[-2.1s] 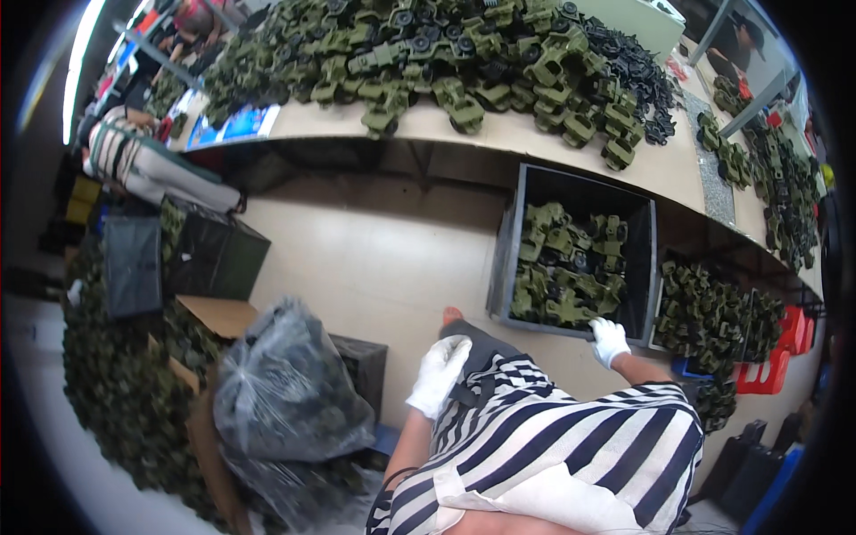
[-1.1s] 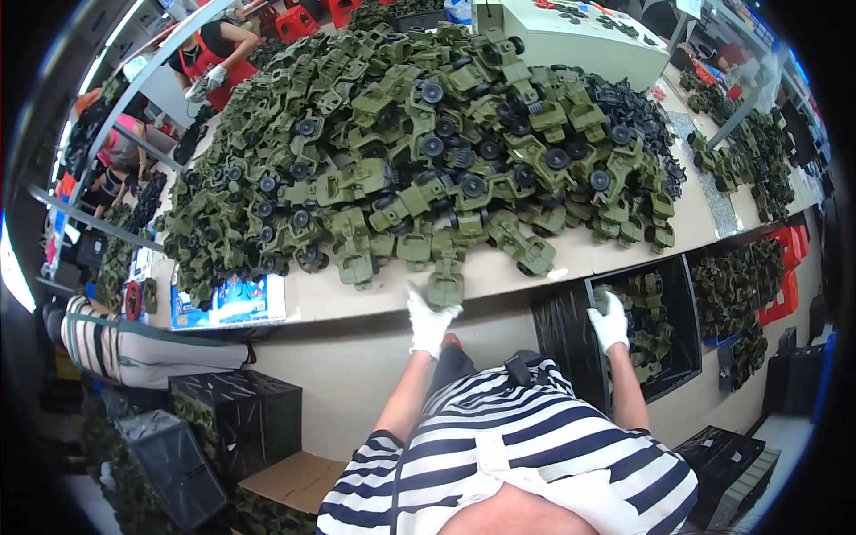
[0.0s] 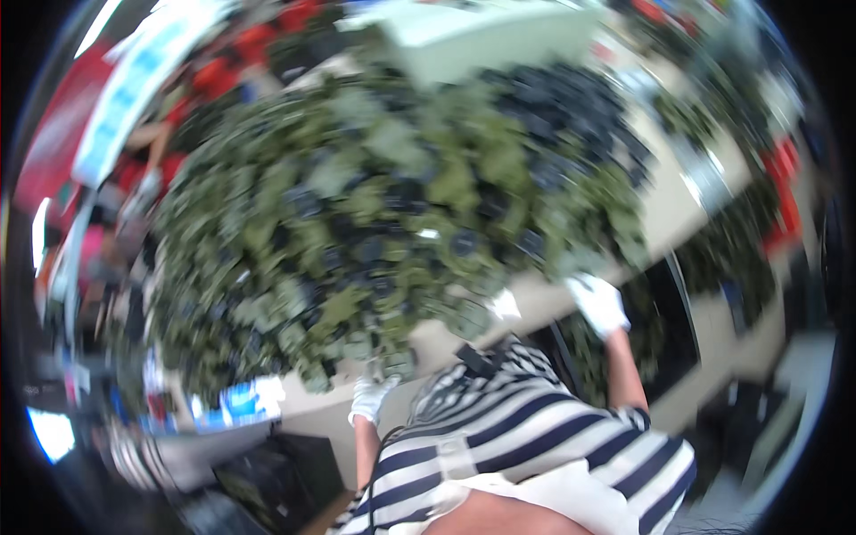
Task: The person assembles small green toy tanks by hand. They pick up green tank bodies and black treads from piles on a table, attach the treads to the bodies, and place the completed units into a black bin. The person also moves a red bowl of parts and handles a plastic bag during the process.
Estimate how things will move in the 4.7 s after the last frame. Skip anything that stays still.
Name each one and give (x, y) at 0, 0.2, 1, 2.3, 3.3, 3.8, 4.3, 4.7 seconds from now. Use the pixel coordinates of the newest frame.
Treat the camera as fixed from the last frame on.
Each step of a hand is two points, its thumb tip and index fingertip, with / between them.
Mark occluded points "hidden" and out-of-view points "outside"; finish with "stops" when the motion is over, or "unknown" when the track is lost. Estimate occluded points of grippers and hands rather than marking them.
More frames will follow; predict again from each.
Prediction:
red scalloped bowl: hidden hidden (50, 255) (76, 209) (47, 254) (31, 250) (49, 341) (202, 388)
dark smartphone: hidden hidden hidden (69, 236) (59, 181) (77, 204) hidden hidden
left hand: (400, 377)/(380, 361) (397, 373)/(375, 361) (272, 414)/(286, 387) (71, 252)/(69, 250) (46, 255)/(47, 253) (41, 289)/(39, 291) (76, 394)/(75, 385) (204, 420)/(205, 419)
right hand: (570, 288)/(572, 282) (554, 284)/(555, 292) (294, 356)/(295, 344) (52, 219)/(55, 203) (64, 202)/(75, 175) (64, 202)/(75, 179) (57, 342)/(48, 322) (234, 396)/(235, 377)

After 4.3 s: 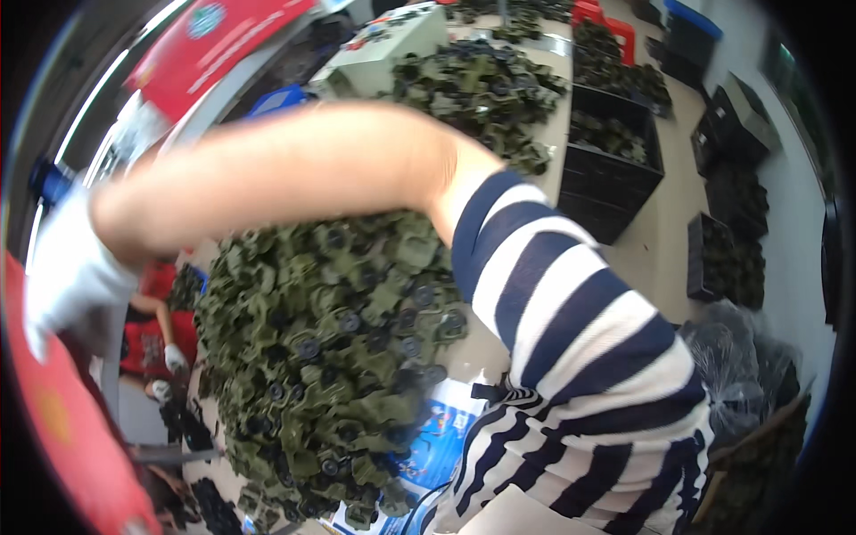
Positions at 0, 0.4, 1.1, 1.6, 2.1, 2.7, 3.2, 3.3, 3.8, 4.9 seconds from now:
red scalloped bowl: (60, 421) (451, 265) (560, 113) (565, 46) (519, 50) (498, 58) (504, 64) (505, 64) (501, 44) (522, 318)
bunch of black plastic parts: hidden hidden (479, 54) (479, 54) (479, 54) (492, 52) (496, 58) (500, 57) (500, 34) (518, 321)
left hand: outside/(157, 526) (468, 382)/(474, 359) (550, 105)/(536, 114) (473, 39)/(452, 38) (459, 69)/(428, 53) (497, 47)/(469, 44) (481, 51)/(457, 51) (494, 48)/(472, 47) (505, 25)/(480, 21) (560, 288)/(508, 323)
right hand: (78, 374)/(56, 352) (488, 239)/(462, 256) (597, 102)/(585, 102) (584, 43)/(586, 42) (534, 50)/(536, 43) (518, 56)/(518, 51) (524, 67)/(517, 66) (524, 68)/(517, 67) (525, 46)/(516, 46) (548, 282)/(533, 294)

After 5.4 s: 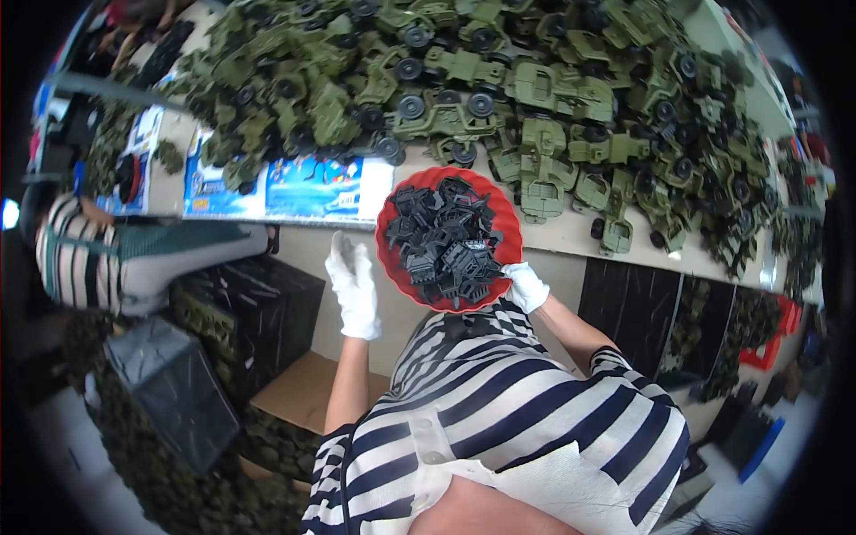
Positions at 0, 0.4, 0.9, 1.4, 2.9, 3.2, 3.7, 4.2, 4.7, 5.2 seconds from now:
red scalloped bowl: (448, 239) (455, 247) (445, 234) (467, 239) (481, 233) (480, 230) (471, 207) stops
bunch of black plastic parts: (445, 241) (452, 243) (439, 229) (463, 235) (474, 222) (473, 218) (445, 175) stops
green toy jeep: (441, 123) (441, 123) (441, 123) (441, 123) (441, 123) (445, 114) (448, 205) (373, 212) (377, 213) (380, 209)
green toy jeep: (542, 171) (542, 171) (542, 171) (579, 159) hidden hidden hidden hidden hidden hidden
left hand: (365, 251)/(347, 236) (390, 232)/(398, 234) (388, 217)/(390, 202) (412, 223)/(415, 211) (428, 221)/(426, 209) (429, 220)/(426, 215) (419, 221)/(423, 164) (384, 220)/(393, 181) (391, 217)/(402, 181) (395, 216)/(409, 177)
right hand: (501, 273)/(496, 271) (496, 279)/(494, 258) (518, 237)/(559, 239) (574, 200)/(605, 182) (501, 130)/(489, 69) (474, 131)/(479, 98) (459, 177)/(445, 178) (511, 217)/(516, 220) (479, 198)/(489, 199) (465, 222)/(472, 198)

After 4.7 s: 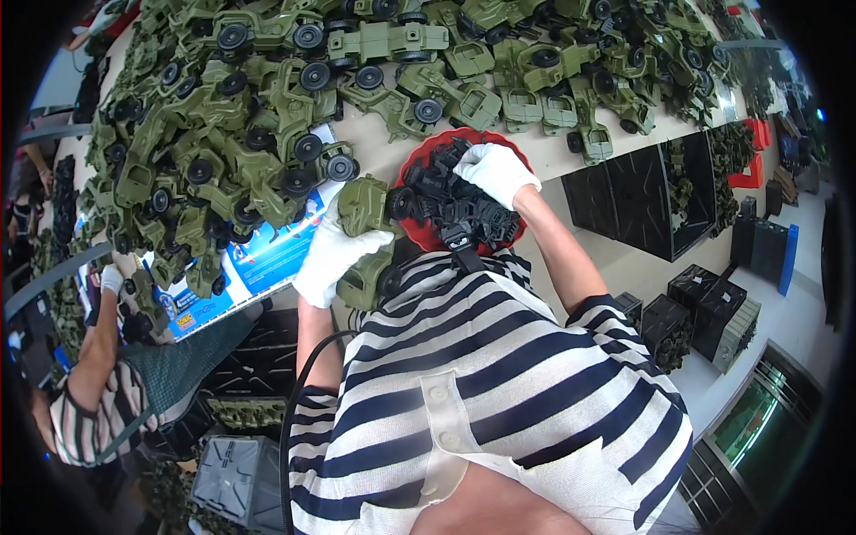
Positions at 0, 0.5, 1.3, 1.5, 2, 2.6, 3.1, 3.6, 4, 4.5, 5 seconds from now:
green toy jeep: (366, 241) (369, 238) (369, 233) (369, 229) (396, 234) (394, 240) (396, 241) (407, 216) (400, 240) (403, 240) hidden
black plastic grille piece: hidden hidden hidden hidden (418, 170) (427, 145) (415, 154) (398, 131) (380, 167) (385, 171) hidden
left hand: (385, 240)/(372, 195) (390, 238)/(379, 190) (391, 232)/(383, 187) (392, 231)/(384, 185) (421, 245)/(405, 175) (425, 242)/(418, 195) (424, 225)/(416, 195) (435, 204)/(394, 146) (392, 222)/(352, 151) (383, 195)/(368, 162) (376, 117)/(347, 101)
right hand: (455, 170)/(462, 164) (457, 205)/(450, 176) (459, 199)/(459, 182) (465, 212)/(462, 187) (436, 181)/(435, 160) (440, 142)/(409, 131) (437, 149)/(410, 150) (419, 149)/(395, 127) (401, 178)/(374, 157) (390, 184)/(383, 160) unknown

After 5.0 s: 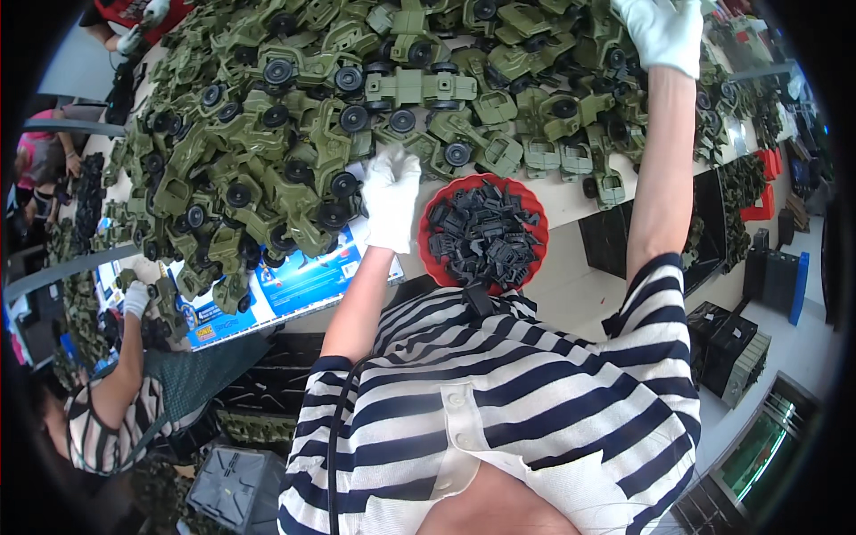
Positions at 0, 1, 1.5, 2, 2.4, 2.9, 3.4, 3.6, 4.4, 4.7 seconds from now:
green toy jeep: (330, 150) (414, 257) (404, 269) (429, 275) (430, 275) (429, 273) (427, 275) (446, 261) (446, 264) hidden
black plastic grille piece: hidden hidden (532, 216) (471, 219) (455, 204) (454, 194) (456, 199) (454, 186) (431, 194) hidden
left hand: (409, 159)/(382, 142) (438, 250)/(420, 190) (423, 264)/(426, 227) (449, 286)/(456, 217) (449, 273)/(455, 234) (449, 255)/(454, 228) (448, 258)/(450, 222) (468, 251)/(437, 192) (420, 215)/(411, 192) (293, 209)/(301, 170)
right hand: outside (445, 215)/(435, 200) (541, 224)/(535, 213) (486, 215)/(470, 199) (476, 218)/(451, 195) (480, 199)/(455, 187) (477, 206)/(454, 193) (481, 177)/(441, 184) (439, 205)/(442, 182) outside

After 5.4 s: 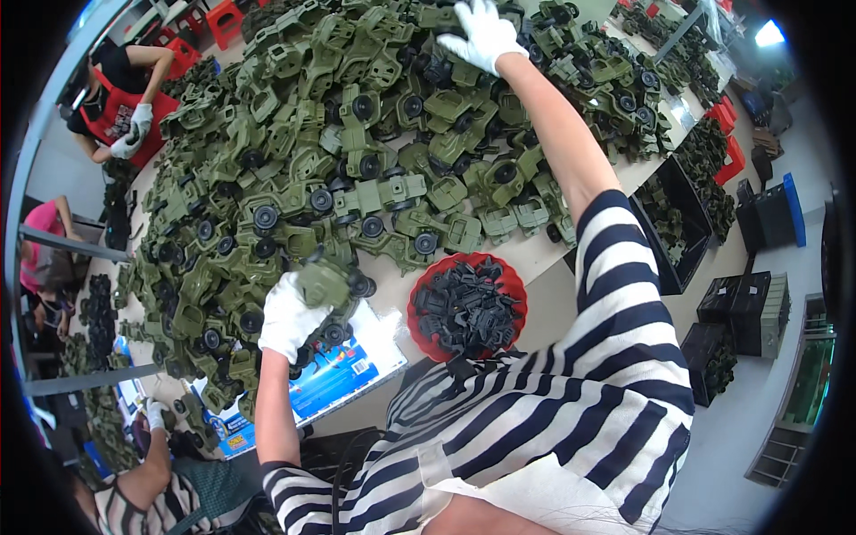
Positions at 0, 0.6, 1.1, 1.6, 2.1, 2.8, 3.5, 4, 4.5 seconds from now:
green toy jeep: (325, 297) (375, 360) (403, 348) (414, 352) (409, 342) (418, 354) (436, 360) (439, 328) hidden
black plastic grille piece: hidden (495, 288) (471, 277) (434, 297) (421, 280) (424, 282) (413, 302) hidden hidden
left hand: (330, 308)/(313, 276) (381, 355)/(382, 343) (422, 348)/(409, 314) (436, 357)/(428, 311) (428, 332)/(412, 309) (436, 339)/(434, 320) (419, 330)/(400, 299) (384, 302)/(360, 285) (363, 325)/(328, 312)
right hand: (443, 33)/(457, 4) (508, 307)/(502, 280) (489, 270)/(477, 271) (444, 297)/(430, 292) (432, 294)/(414, 265) (443, 288)/(421, 276) (425, 336)/(416, 296) (426, 267)/(421, 254) (478, 79)/(488, 69)

